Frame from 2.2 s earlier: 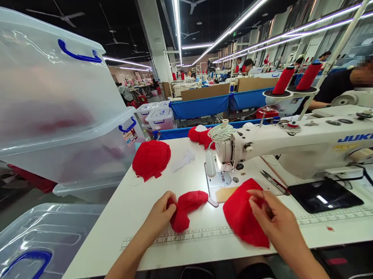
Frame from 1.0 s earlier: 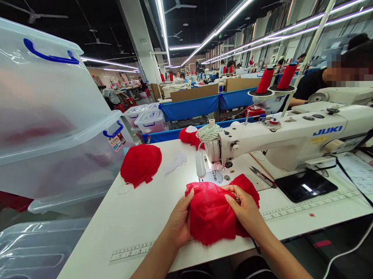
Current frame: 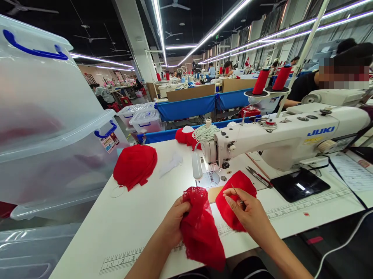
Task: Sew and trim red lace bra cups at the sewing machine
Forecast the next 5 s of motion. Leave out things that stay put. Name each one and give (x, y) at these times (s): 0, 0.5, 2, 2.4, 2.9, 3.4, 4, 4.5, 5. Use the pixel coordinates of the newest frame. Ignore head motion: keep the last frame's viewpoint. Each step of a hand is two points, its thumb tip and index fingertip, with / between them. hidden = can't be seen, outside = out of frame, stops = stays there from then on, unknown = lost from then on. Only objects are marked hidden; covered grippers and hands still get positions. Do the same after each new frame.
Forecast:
red lace bra cup: (201, 229) (128, 210) (130, 214) stops
red lace bra cup: (234, 198) (239, 201) (220, 206) (217, 213) (205, 200) (207, 194) (199, 193) (200, 192) (196, 189)
wooden-handled awl: (242, 204) (256, 196) (240, 190) (234, 192) (234, 201) (242, 201) (230, 204) (231, 203) (232, 200)
left hand: (195, 211)/(191, 206) (176, 211)/(174, 201) (208, 193)/(214, 189) (214, 200)/(219, 195) (187, 181)/(189, 179) (185, 181)/(188, 179) (178, 180)/(178, 179) (186, 180)/(184, 179) (183, 180)/(184, 176)
right hand: (227, 197)/(224, 199) (251, 197)/(251, 199) (229, 181)/(232, 189) (224, 185)/(226, 193) (228, 202)/(219, 200) (232, 185)/(237, 193) (222, 182)/(224, 190) (223, 183)/(222, 187) (218, 191)/(219, 180)

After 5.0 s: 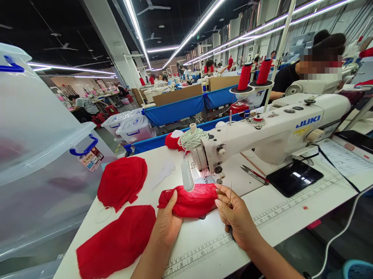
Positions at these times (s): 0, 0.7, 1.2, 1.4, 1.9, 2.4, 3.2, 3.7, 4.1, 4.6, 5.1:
red lace bra cup: (190, 201) (193, 202) (194, 201) (199, 207) (203, 206) (202, 207) (198, 209) (196, 208) (192, 206) (192, 209) (195, 206)
left hand: (176, 192)/(177, 188) (181, 193)/(180, 186) (185, 193)/(182, 188) (199, 200)/(195, 189) (188, 194)/(192, 190) (184, 194)/(189, 188) (185, 195)/(190, 188) (183, 196)/(183, 184) (180, 196)/(188, 185) (179, 197)/(186, 186) (180, 193)/(182, 188)
right hand: (214, 200)/(214, 186) (218, 196)/(221, 184) (221, 195)/(220, 183) (210, 203)/(211, 191) (219, 192)/(220, 198) (221, 191)/(223, 203) (217, 194)/(212, 195) (215, 197)/(211, 189) (211, 202)/(207, 190) (209, 201)/(206, 197) (215, 194)/(218, 204)

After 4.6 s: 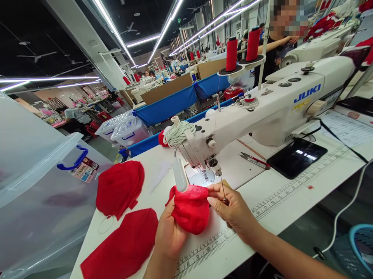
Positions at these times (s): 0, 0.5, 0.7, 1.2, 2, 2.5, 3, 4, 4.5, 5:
red lace bra cup: (122, 246) (122, 246) (122, 246) (122, 246) (122, 246) (122, 246) (122, 246) (124, 251) (201, 237) (220, 210)
red lace bra cup: (191, 208) (191, 208) (194, 211) outside (205, 253) (195, 246) (196, 242) (215, 226) (235, 212) (235, 212)
wooden-handled awl: (226, 202) (228, 202) (235, 201) (227, 236) (244, 214) (234, 266) (237, 260) (251, 241) (221, 235) (238, 191)
left hand: (178, 197)/(183, 185) (178, 193)/(179, 188) (178, 197)/(169, 191) (190, 242)/(193, 231) (187, 211)/(188, 208) (178, 210)/(176, 208) (179, 216)/(178, 209) (180, 241)/(169, 226) (174, 219)/(182, 214) (208, 203)/(210, 203)
right hand: (207, 198)/(204, 193) (213, 190)/(217, 199) (223, 187)/(224, 195) (210, 227)/(196, 220) (227, 212)/(221, 204) (234, 249)/(223, 244) (240, 244)/(226, 235) (252, 237)/(238, 222) (195, 230)/(199, 229) (223, 191)/(216, 188)

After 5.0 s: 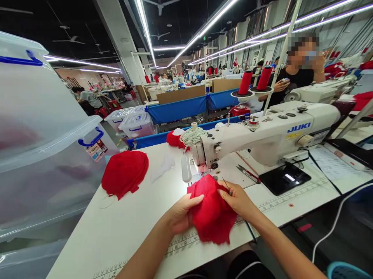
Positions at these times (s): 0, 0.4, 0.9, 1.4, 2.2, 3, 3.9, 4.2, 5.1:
red lace bra cup: (211, 209) (203, 205) (202, 202) (191, 213) (189, 242) (189, 225) (180, 237) (184, 266) (199, 236)
wooden-handled awl: (230, 193) (226, 204) (224, 202) (230, 215) (227, 224) (211, 277) outside (210, 223) (219, 207)
left hand: (205, 197)/(206, 198) (193, 194)/(197, 185) (192, 192)/(196, 181) (185, 194)/(186, 193) (192, 217)/(194, 215) (171, 227)/(167, 247) (172, 228)/(172, 212) (186, 244)/(194, 237) (200, 204)/(191, 210)
right hand: (218, 190)/(212, 188) (211, 200)/(211, 197) (215, 197)/(212, 200) (213, 207)/(211, 210) (207, 210)/(202, 213) (202, 245)/(195, 250) (194, 273)/(185, 278) (194, 224)/(188, 224) (202, 204)/(207, 212)

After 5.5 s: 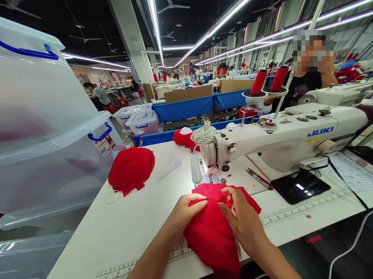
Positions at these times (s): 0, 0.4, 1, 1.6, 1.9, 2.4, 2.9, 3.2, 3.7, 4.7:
thread snips: (260, 179) (255, 175) (245, 221) (224, 219) (223, 217) (221, 216) (233, 210) (225, 204) (224, 219) (222, 218)
wooden-handled awl: (234, 211) (239, 220) (249, 241) (229, 214) (231, 212) (230, 212) (246, 218) (235, 211) (235, 215) (233, 215)
left hand: (210, 200)/(210, 204) (209, 198)/(209, 205) (208, 199)/(212, 199) (208, 200)/(211, 198) (207, 200)/(211, 198) (208, 203)/(211, 201) (205, 198)/(207, 208) (211, 207)/(210, 211) (208, 204)/(212, 201) (208, 204)/(213, 202)
right hand: (220, 201)/(219, 195) (253, 182)/(252, 181) (243, 210)/(238, 227) (223, 208)/(214, 221) (222, 209)/(215, 222) (220, 207)/(215, 220) (222, 213)/(222, 206) (213, 206)/(216, 214) (224, 210)/(217, 225) (222, 209)/(217, 225)

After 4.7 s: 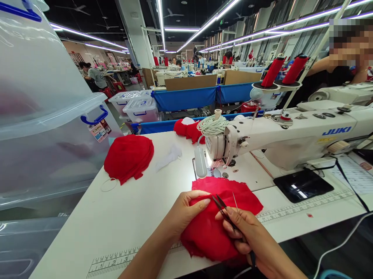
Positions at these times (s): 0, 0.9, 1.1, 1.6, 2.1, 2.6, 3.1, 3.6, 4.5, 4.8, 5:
red lace bra cup: (207, 231) (207, 236) (207, 235) (211, 233) (214, 230) (214, 230) (214, 232) (217, 230) (217, 234) (211, 235) (214, 233)
thread snips: (227, 216) (223, 214) (223, 213) (229, 202) (231, 199) (231, 199) (232, 196) (234, 193) (239, 202) (282, 185) (254, 202)
wooden-handled awl: (238, 212) (236, 214) (237, 214) (237, 211) (239, 208) (236, 206) (239, 204) (241, 202) (254, 205) (258, 207) (261, 207)
left hand: (212, 200)/(216, 197) (215, 205)/(219, 210) (214, 202)/(218, 207) (212, 200)/(217, 205) (213, 201)/(214, 207) (212, 202)/(214, 208) (215, 204)/(215, 212) (215, 200)/(215, 206) (219, 205)/(218, 215) (212, 199)/(212, 209) (217, 206)/(217, 208)
right hand: (227, 206)/(219, 221) (222, 211)/(217, 225) (225, 211)/(218, 224) (214, 202)/(212, 202) (218, 196)/(218, 202) (218, 193)/(220, 203) (222, 192)/(224, 202) (225, 191)/(219, 195) (238, 206)/(228, 203) (271, 182)/(269, 179) (238, 198)/(230, 195)

